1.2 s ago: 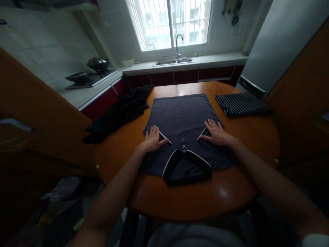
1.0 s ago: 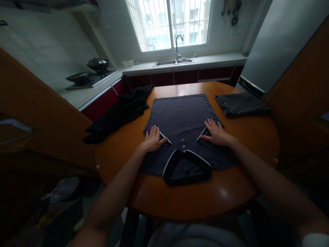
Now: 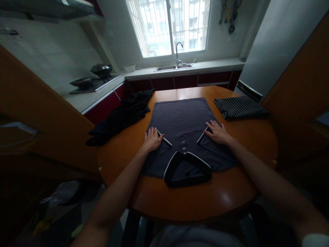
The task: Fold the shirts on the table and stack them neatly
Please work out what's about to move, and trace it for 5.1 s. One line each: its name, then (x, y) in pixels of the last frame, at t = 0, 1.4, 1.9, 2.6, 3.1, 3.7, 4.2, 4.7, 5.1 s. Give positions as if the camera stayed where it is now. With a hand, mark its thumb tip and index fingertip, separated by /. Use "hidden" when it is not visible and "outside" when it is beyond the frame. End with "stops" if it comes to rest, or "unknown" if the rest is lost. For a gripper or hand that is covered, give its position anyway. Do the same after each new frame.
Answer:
left hand: (163, 134)/(156, 128) (180, 193)/(185, 166) (166, 179)/(174, 170) (164, 177)/(173, 169) (165, 176)/(172, 168) (167, 176)/(171, 172) (165, 163)/(167, 163) (163, 159)/(164, 158) (185, 177)/(186, 160)
right hand: (204, 131)/(206, 123) (202, 184)/(194, 165) (212, 177)/(202, 175) (211, 175)/(202, 172) (211, 175)/(202, 171) (209, 172)/(204, 170) (206, 159)/(202, 156) (206, 155)/(205, 153) (193, 176)/(189, 160)

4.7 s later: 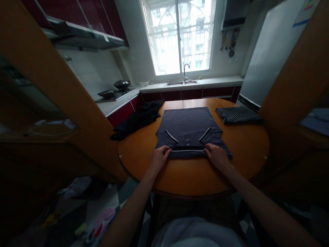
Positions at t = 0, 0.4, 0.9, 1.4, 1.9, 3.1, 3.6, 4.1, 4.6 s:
left hand: (170, 150)/(171, 150) (187, 163)/(188, 150) (179, 164)/(177, 150) (168, 163)/(162, 149) (189, 161)/(189, 148) (179, 154)/(183, 149) (157, 154)/(170, 147) (157, 155)/(166, 149) (155, 155)/(163, 150)
right hand: (205, 149)/(205, 148) (194, 163)/(191, 151) (205, 163)/(208, 150) (206, 162)/(212, 147) (188, 165)/(187, 150) (203, 153)/(198, 150) (226, 151)/(213, 144) (226, 152)/(217, 148) (228, 153)/(218, 150)

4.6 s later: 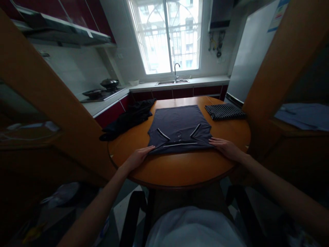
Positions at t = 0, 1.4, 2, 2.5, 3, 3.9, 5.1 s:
gray polo shirt with black collar: (179, 128) (179, 137) (180, 136) (179, 130) (179, 127) stops
left hand: (148, 152)/(156, 148) (150, 170)/(156, 167) (148, 161)/(150, 161) (155, 136)/(153, 141) (158, 127)/(157, 130) (165, 127)/(165, 122) (153, 128)/(152, 129)
right hand: (216, 146)/(208, 144) (221, 162)/(212, 161) (221, 154)/(216, 154) (202, 129)/(206, 133) (200, 123)/(201, 125) (192, 120)/(193, 116) (201, 122)/(201, 122)

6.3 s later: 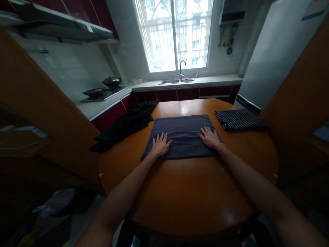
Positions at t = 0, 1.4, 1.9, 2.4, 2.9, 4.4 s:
left hand: (171, 140)/(166, 134) (174, 142)/(171, 134) (178, 142)/(176, 134) (171, 139)/(167, 133) (181, 145)/(182, 136) (178, 144)/(178, 134)
right hand: (199, 134)/(201, 129) (200, 134)/(204, 129) (189, 139)/(191, 132) (199, 133)/(204, 128) (185, 144)/(185, 136) (189, 140)/(191, 133)

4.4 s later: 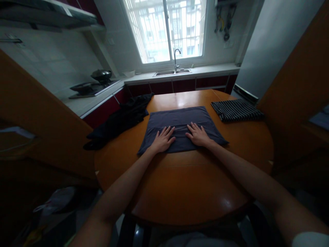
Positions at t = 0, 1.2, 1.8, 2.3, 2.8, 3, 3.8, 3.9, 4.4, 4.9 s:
gray polo shirt with black collar: (180, 130) (180, 130) (180, 130) (181, 131) (183, 142) (184, 148) (183, 150) (183, 150) (184, 147) (185, 156)
left hand: (175, 138)/(174, 128) (178, 155)/(183, 138) (164, 154)/(165, 141) (142, 156)/(149, 147) (136, 171)/(145, 165) (133, 181)/(142, 170) (154, 123)/(152, 122) (154, 124)/(151, 123) (151, 120)/(150, 118) (137, 144)/(139, 143)
right hand: (186, 133)/(188, 126) (186, 139)/(184, 129) (202, 148)/(199, 135) (224, 144)/(213, 140) (236, 159)/(223, 158) (239, 166)/(227, 165) (205, 118)/(205, 116) (204, 118)/(205, 116) (205, 113)/(208, 114) (225, 134)/(220, 134)

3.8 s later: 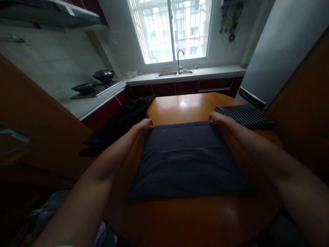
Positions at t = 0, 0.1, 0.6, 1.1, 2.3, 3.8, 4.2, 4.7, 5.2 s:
gray polo shirt with black collar: (185, 158) (185, 158) (186, 156) (188, 170) (188, 176) (189, 169) stops
left hand: (156, 128)/(153, 126) (155, 129)/(151, 127) (152, 125)/(151, 123) (136, 155)/(138, 153) (125, 198)/(136, 192) (186, 165)/(186, 151) (160, 162)/(155, 151) (174, 151)/(171, 140) (189, 156)/(188, 146)
right hand: (209, 124)/(209, 122) (209, 124)/(210, 121) (210, 119)/(213, 120) (232, 146)/(228, 145) (256, 188)/(240, 184) (188, 164)/(186, 150) (212, 157)/(216, 146) (197, 152)/(198, 139) (191, 154)/(191, 145)

